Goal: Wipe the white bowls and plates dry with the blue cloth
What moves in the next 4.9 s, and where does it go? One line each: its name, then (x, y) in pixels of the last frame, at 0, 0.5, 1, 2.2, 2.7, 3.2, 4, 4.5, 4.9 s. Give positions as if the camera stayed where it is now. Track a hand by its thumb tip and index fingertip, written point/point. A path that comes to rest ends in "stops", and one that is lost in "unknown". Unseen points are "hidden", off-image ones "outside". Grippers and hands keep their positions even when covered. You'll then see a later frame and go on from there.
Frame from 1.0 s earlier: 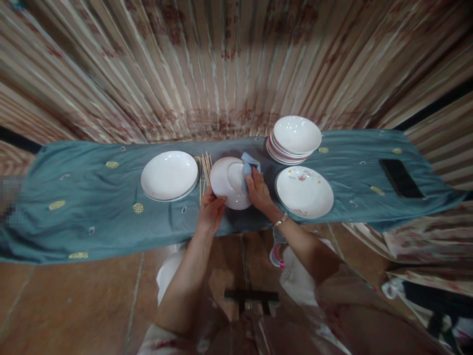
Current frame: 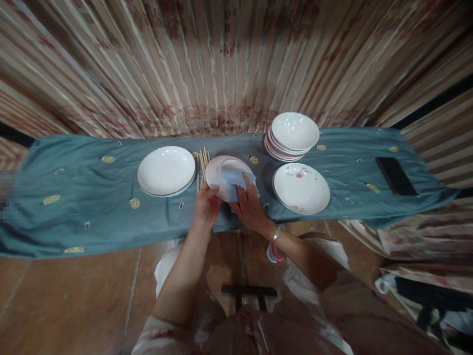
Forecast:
blue cloth: (234, 183) (217, 184) (212, 177) (217, 175) (221, 167) (232, 166) (231, 179) (221, 172) (225, 164)
left hand: (219, 187)/(214, 175) (208, 183)/(210, 180) (209, 183)/(213, 181) (212, 182)/(213, 179) stops
right hand: (230, 202)/(233, 187) (223, 201)/(216, 197) (219, 198)/(210, 186) (217, 195)/(218, 182) (219, 183)/(220, 167) (226, 182)/(233, 166) (231, 191)/(230, 179) (222, 187)/(224, 172) (224, 181)/(225, 167)

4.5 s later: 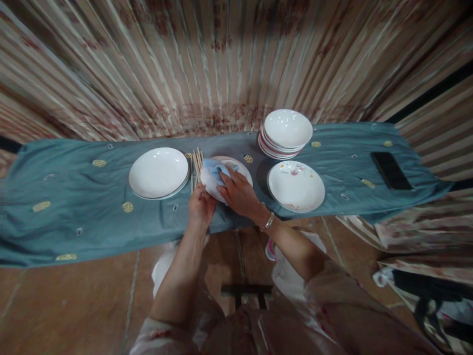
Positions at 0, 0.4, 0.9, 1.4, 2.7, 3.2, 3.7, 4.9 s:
blue cloth: (214, 173) (218, 165) (227, 166) (226, 177) (224, 162) (238, 162) (224, 176) (240, 151)
plain white plate: (227, 179) (225, 180) (225, 180) (226, 179) (227, 180) (227, 180) (227, 179) (231, 161)
left hand: (207, 182)/(206, 169) (207, 182)/(208, 169) (207, 183)/(207, 169) (207, 183)/(208, 169) (216, 188)/(213, 179) (214, 188)/(212, 182) stops
right hand: (216, 188)/(218, 173) (218, 182)/(219, 167) (221, 183)/(228, 170) (225, 191)/(227, 178) (226, 167)/(225, 158) (236, 178)/(237, 164) (225, 197)/(224, 184) (249, 171)/(241, 152)

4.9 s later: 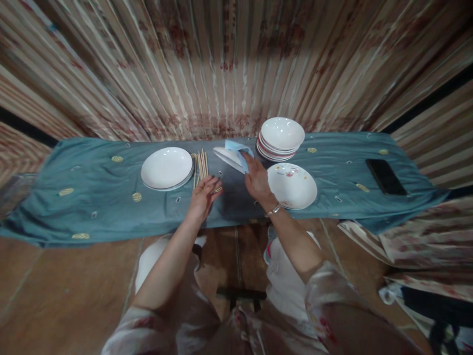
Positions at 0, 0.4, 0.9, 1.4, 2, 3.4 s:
blue cloth: (238, 151) (257, 152) (286, 154) (320, 160) (319, 173) (325, 172)
plain white plate: (230, 160) (234, 166) (256, 175) (289, 176) (294, 181) (290, 184)
left hand: (216, 182)/(212, 178) (218, 184)/(215, 178) (237, 195)/(230, 185) (268, 189)/(260, 182) (275, 186)/(272, 184) (267, 189)/(266, 175)
right hand: (245, 169)/(239, 152) (254, 159)/(249, 162) (285, 158)/(278, 159) (314, 163)/(313, 170) (318, 176)/(321, 176) (322, 173)/(326, 174)

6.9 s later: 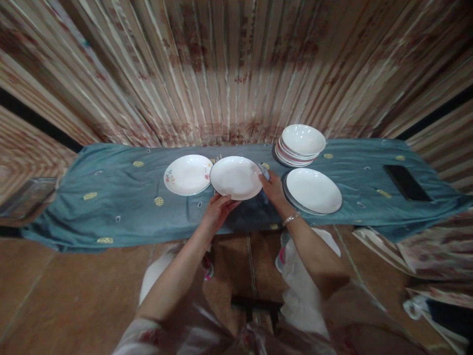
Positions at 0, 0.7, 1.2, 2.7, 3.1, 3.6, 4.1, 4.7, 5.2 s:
blue cloth: (265, 175) (265, 161) (252, 171) (225, 183) (227, 166) (234, 169) (251, 176) (252, 193) (243, 198)
plain white plate: (236, 177) (242, 182) (237, 182) (244, 180) stops
left hand: (233, 196)/(230, 190) (236, 198)/(233, 191) (233, 199)/(230, 192) (230, 185)/(222, 178) stops
right hand: (259, 174)/(257, 175) (265, 172)/(263, 162) (249, 183)/(249, 174) (239, 202)/(223, 190) (233, 187)/(221, 166) (238, 179)/(233, 166) (252, 187)/(251, 183) (258, 200)/(254, 204) (245, 202)/(242, 206)

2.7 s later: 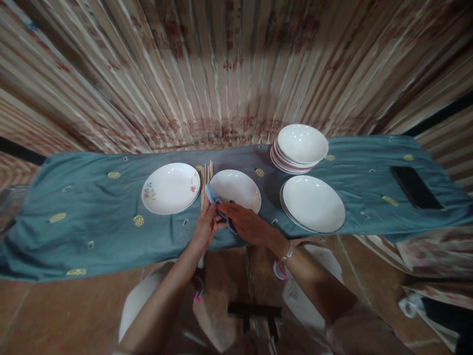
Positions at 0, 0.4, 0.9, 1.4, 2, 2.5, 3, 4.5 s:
blue cloth: (214, 199) (214, 178) (224, 179) (244, 186) (245, 207) (235, 214) (219, 194) (244, 184)
right hand: (230, 220)/(211, 207) (223, 202)/(207, 180) (228, 191)/(223, 176) (245, 199)/(244, 193) (251, 216)/(248, 219) (237, 221)/(234, 223) (226, 213)/(213, 201) (242, 196)/(241, 184)

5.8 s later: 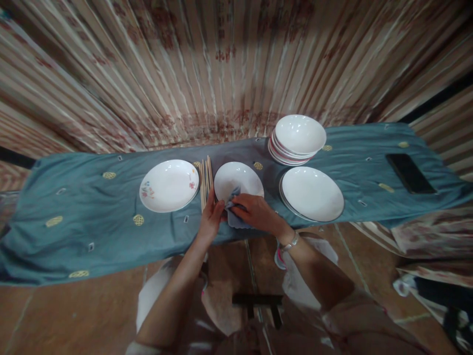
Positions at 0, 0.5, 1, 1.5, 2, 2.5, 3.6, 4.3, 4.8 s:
blue cloth: (234, 206) (223, 190) (223, 177) (225, 176) (222, 176) (216, 177) (238, 193) (219, 203) (214, 181)
plain white plate: (239, 189) (239, 190) (240, 189) (240, 189) (239, 190) (235, 190) (227, 195) stops
left hand: (225, 198)/(214, 184) (225, 198)/(213, 184) (226, 199)/(213, 183) (227, 199)/(214, 183) (225, 198)/(214, 183) (218, 200)/(210, 186) (217, 205)/(205, 187) (218, 208)/(205, 190) (219, 210)/(205, 188)
right hand: (231, 207)/(230, 209) (228, 202)/(216, 194) (226, 194)/(217, 179) (226, 189)/(222, 174) (225, 190)/(221, 175) (220, 192)/(214, 177) (238, 206)/(238, 201) (225, 217)/(213, 209) (215, 203)/(208, 186)

